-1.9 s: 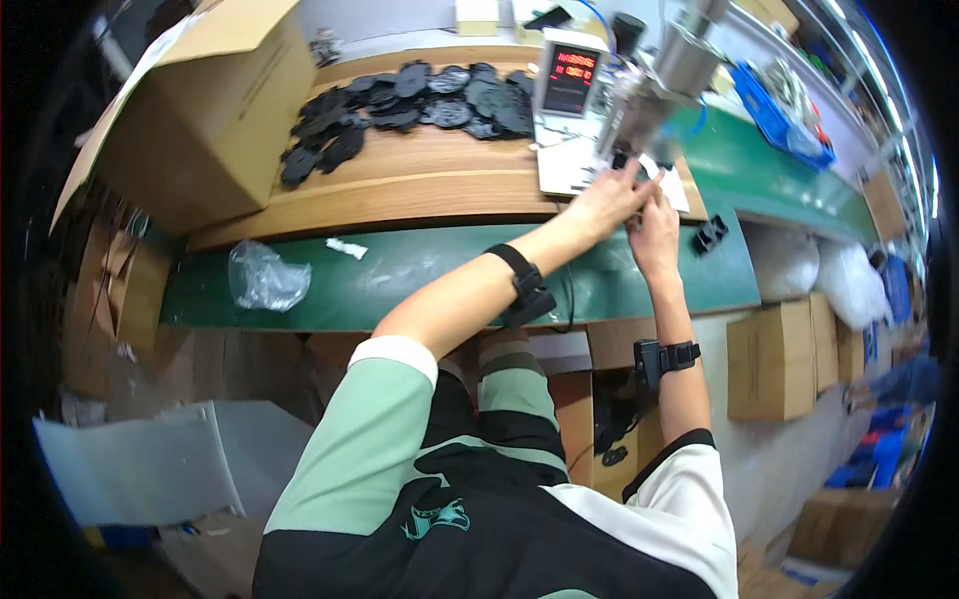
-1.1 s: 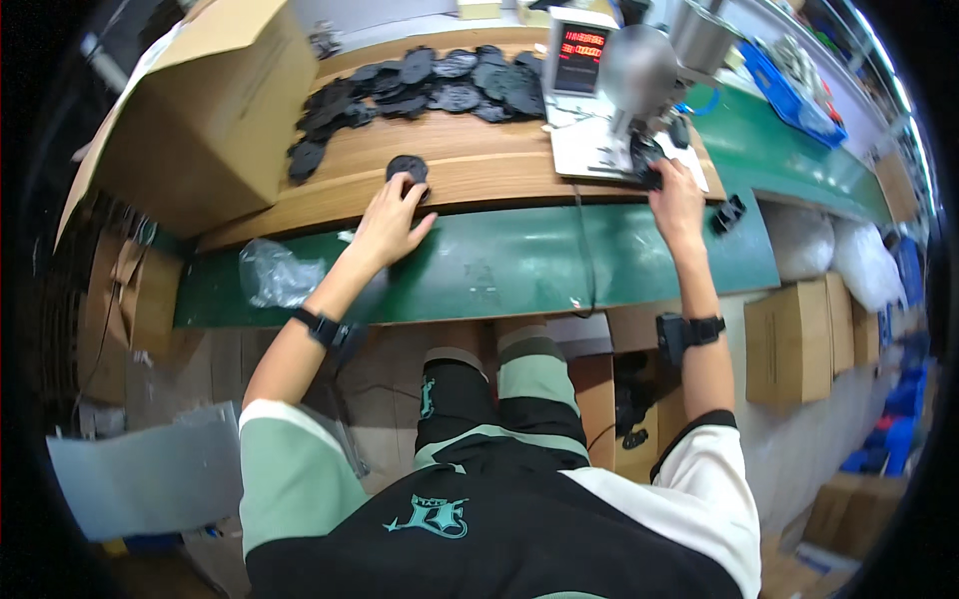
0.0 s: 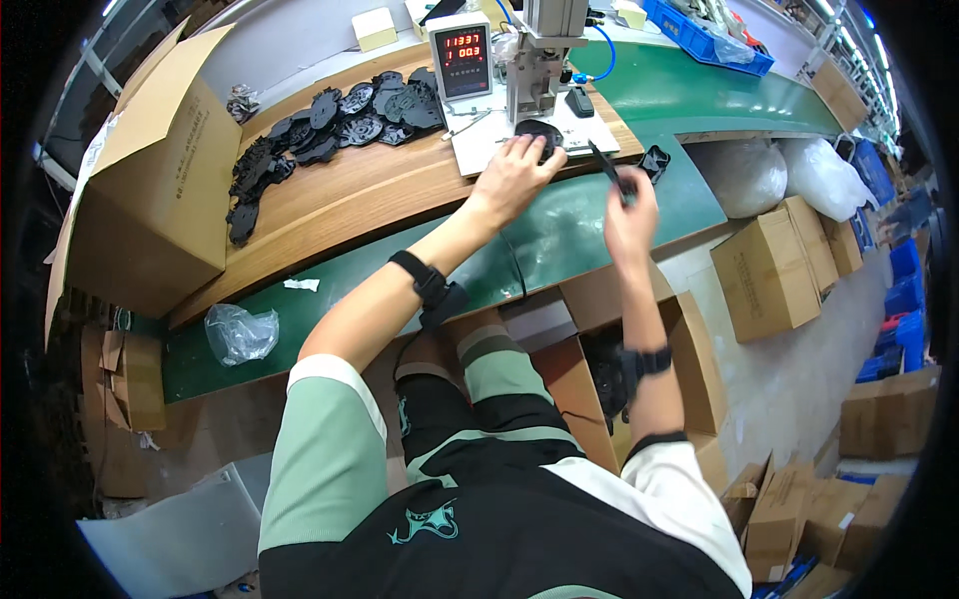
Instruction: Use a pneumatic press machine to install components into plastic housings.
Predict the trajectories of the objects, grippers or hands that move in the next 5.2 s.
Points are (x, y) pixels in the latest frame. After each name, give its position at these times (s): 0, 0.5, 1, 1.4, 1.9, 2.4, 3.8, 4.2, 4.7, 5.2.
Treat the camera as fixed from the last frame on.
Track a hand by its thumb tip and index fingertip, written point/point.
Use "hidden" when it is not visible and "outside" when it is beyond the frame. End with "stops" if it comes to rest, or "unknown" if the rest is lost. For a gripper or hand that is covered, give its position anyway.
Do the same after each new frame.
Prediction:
black plastic housing plate: (611, 171) (612, 385) hidden hidden hidden hidden hidden hidden hidden hidden
black plastic housing plate: (538, 139) (540, 131) (543, 133) (537, 132) (546, 139) (541, 134) (617, 389) hidden hidden hidden
black plastic housing plate: hidden hidden hidden (239, 222) (250, 212) (287, 202) (548, 129) (535, 130) (545, 129) (539, 138)
left hand: (541, 168)/(556, 147) (541, 165)/(560, 143) (544, 161)/(570, 130) (537, 159)/(545, 108) (264, 218)/(234, 216) (301, 219)/(306, 180) (556, 160)/(569, 139) (541, 162)/(558, 141) (551, 163)/(564, 106) (269, 233)/(254, 228)
right hand: (616, 184)/(619, 171) (607, 389)/(614, 384) (605, 273)/(603, 250) (561, 165)/(553, 141) (570, 168)/(559, 144) (560, 167)/(550, 145) (606, 392)/(610, 388) (596, 336)/(591, 328) (564, 164)/(559, 138) (569, 163)/(558, 140)

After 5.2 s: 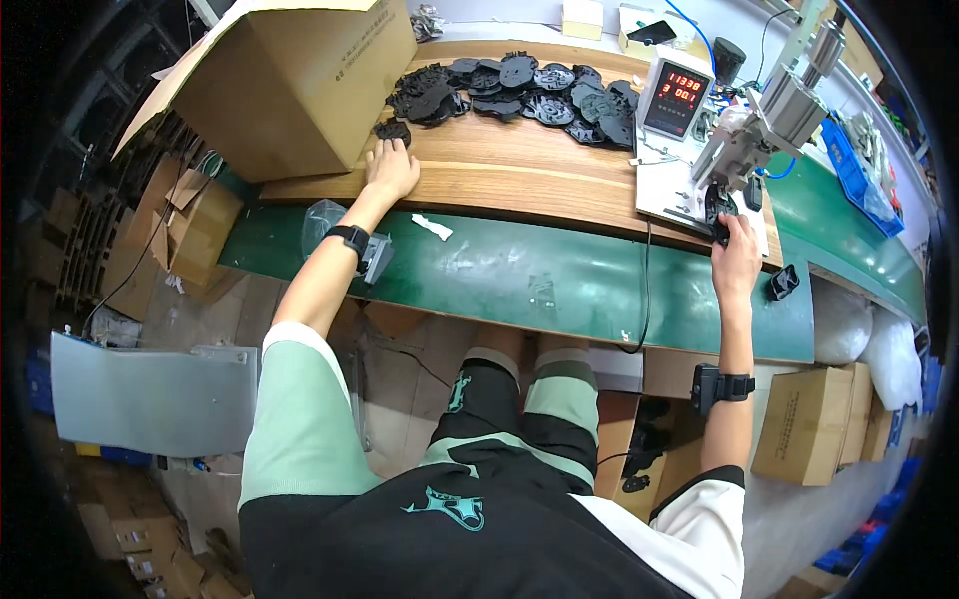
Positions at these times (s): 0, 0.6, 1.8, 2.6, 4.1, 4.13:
black plastic housing plate: (721, 213) (719, 209) (636, 459) hidden hidden hidden
black plastic housing plate: (393, 135) (522, 184) (729, 208) (728, 223) (749, 234) (756, 246)
left hand: (412, 158)/(398, 145) (502, 226)/(534, 189) (708, 232)/(733, 223) (703, 225)/(735, 191) (669, 232)/(703, 222) (678, 234)/(710, 224)
right hand: (723, 244)/(724, 219) (715, 241)/(716, 217) (627, 460)/(634, 457) (717, 243)/(721, 216) (736, 243)/(741, 226) (740, 257)/(748, 239)

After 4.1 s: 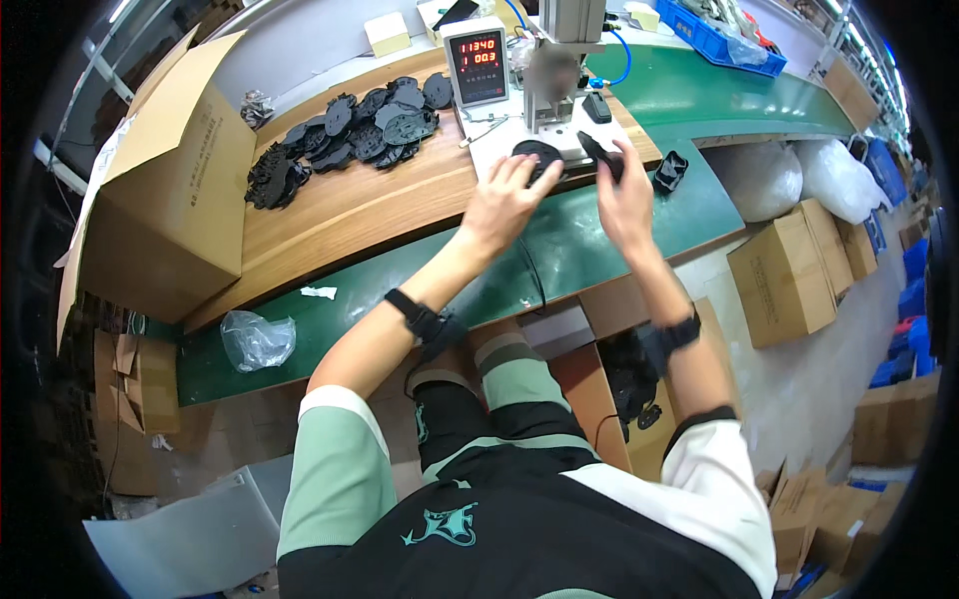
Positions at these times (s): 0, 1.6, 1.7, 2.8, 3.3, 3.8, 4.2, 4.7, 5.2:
black plastic housing plate: (538, 159) (562, 141) (559, 140) (560, 141) (626, 300) (610, 391) hidden hidden hidden
black plastic housing plate: hidden hidden hidden (417, 207) (559, 136) (541, 139) (558, 140) (565, 140) (566, 149)
left hand: (528, 186)/(553, 160) (430, 169)/(412, 132) (412, 175)/(388, 135) (419, 218)/(417, 195) (565, 162)/(574, 141) (547, 168)/(556, 150) (541, 167)/(569, 139) (553, 177)/(566, 140) (384, 187)/(371, 166)
right hand: (602, 172)/(602, 152) (581, 166)/(567, 147) (579, 164)/(564, 146) (578, 165)/(566, 145) (626, 311)/(629, 294) (603, 389)/(605, 383) (606, 299)/(612, 273) (569, 168)/(568, 159) (577, 175)/(569, 151)

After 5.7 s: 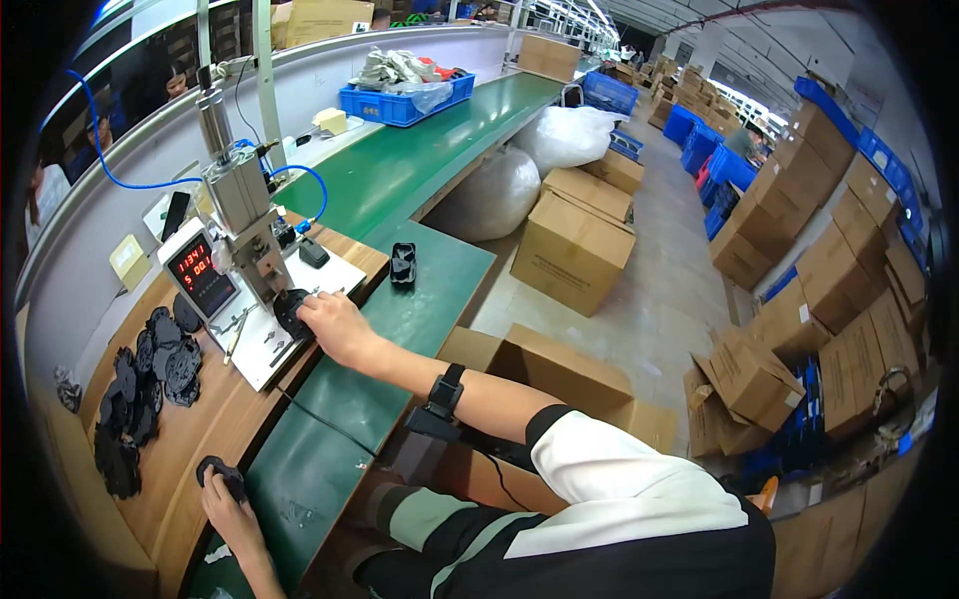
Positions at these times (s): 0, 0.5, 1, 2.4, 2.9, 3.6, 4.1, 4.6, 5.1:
black plastic housing plate: (294, 311) (286, 317) (474, 406) hidden hidden hidden hidden hidden hidden
black plastic housing plate: (220, 478) (261, 408) (289, 313) (301, 313) (303, 308) (287, 316) (313, 320) (525, 442) (517, 444)
black plastic housing plate: hidden hidden hidden hidden (184, 420) (171, 425) (263, 375) (292, 311) (301, 303)
black plastic housing plate: hidden hidden hidden (179, 372) (183, 398) (179, 406) stops
left hand: (238, 499)/(220, 473) (269, 444)/(270, 409) (303, 340)/(307, 311) (296, 345)/(273, 309) (219, 422)/(195, 412) (191, 441)/(177, 419) (269, 412)/(274, 381) (306, 340)/(310, 307) (314, 326)/(315, 299)
right hand: (317, 323)/(308, 320) (311, 328)/(303, 319) (487, 417)/(482, 403) (325, 321)/(304, 307) (330, 324)/(308, 313) (306, 329)/(299, 330) (331, 327)/(319, 312) (520, 445)/(512, 434) (510, 449)/(513, 437)

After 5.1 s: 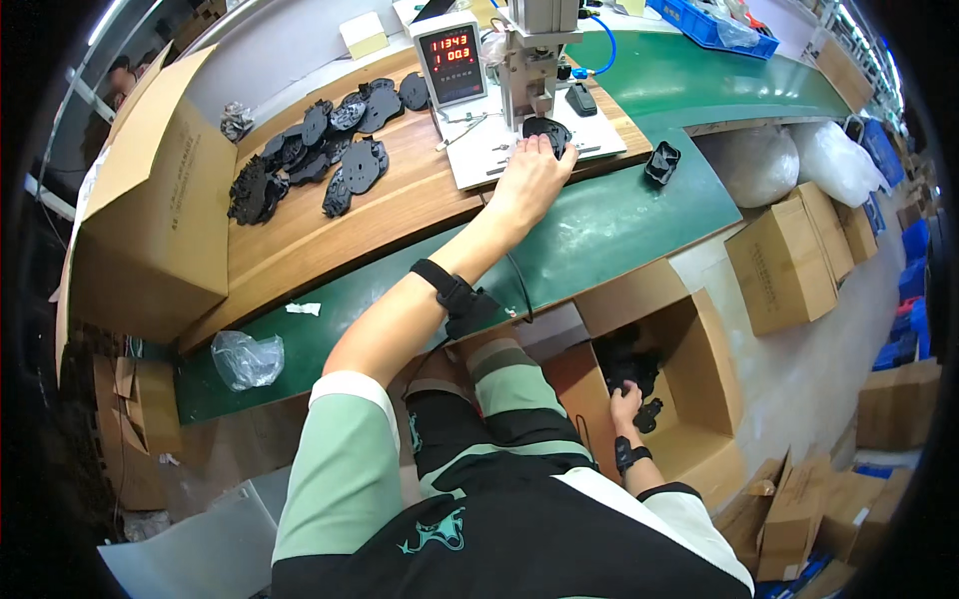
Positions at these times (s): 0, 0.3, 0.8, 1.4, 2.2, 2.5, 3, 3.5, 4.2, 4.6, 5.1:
black plastic housing plate: (547, 136) (538, 136) (540, 132) (545, 138) (547, 138) (545, 135) (540, 133) (538, 133) (640, 348) (628, 398) hidden
black plastic housing plate: (364, 163) (364, 163) (364, 163) (364, 163) (413, 187) (421, 190) (394, 182) (395, 172) (544, 133) stops
black plastic housing plate: hidden hidden hidden hidden hidden hidden (419, 174) (385, 170) stops
left hand: (548, 163)/(563, 140) (543, 165)/(555, 141) (549, 159)/(556, 124) (466, 162)/(454, 121) (391, 187)/(379, 168) (418, 189)/(387, 169) (401, 182)/(384, 160) (395, 190)/(392, 172) (545, 158)/(559, 135) (545, 153)/(559, 134) (540, 161)/(554, 141)
right hand: (617, 389)/(626, 381) (604, 337)/(598, 334) (588, 202)/(585, 161) (570, 166)/(556, 143) (566, 161)/(558, 145) (567, 157)/(558, 143) (564, 150)/(554, 138) (560, 150)/(551, 137) (641, 355)/(644, 348) (619, 400)/(626, 397) (599, 348)/(594, 340)

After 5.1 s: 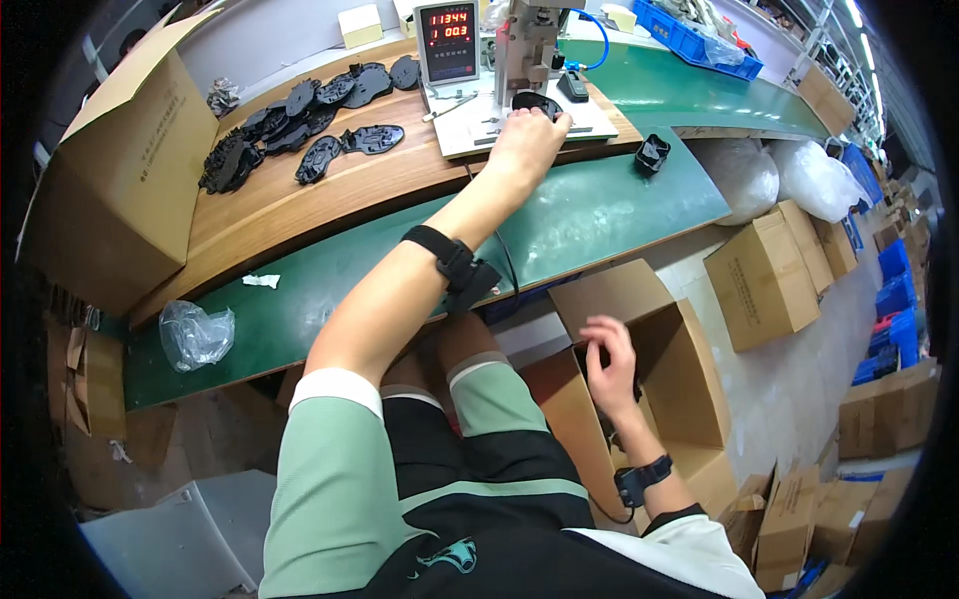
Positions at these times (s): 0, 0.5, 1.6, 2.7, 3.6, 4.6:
black plastic housing plate: (536, 106) (552, 110) (538, 114) (639, 228) hidden hidden
black plastic housing plate: (373, 139) (373, 139) (387, 141) (544, 106) (536, 106) (536, 116)
black plastic housing plate: (318, 159) (318, 159) (318, 159) (318, 159) (318, 159) (353, 151)
left hand: (535, 139)/(550, 121) (543, 141)/(555, 91) (406, 154)/(403, 135) (543, 142)/(559, 121) (537, 138)/(551, 118) (382, 175)/(365, 159)
right hand: (592, 344)/(587, 334) (561, 140)/(554, 109) (562, 134)/(549, 118) (643, 248)/(643, 223) (592, 356)/(594, 334) (559, 137)/(546, 120)

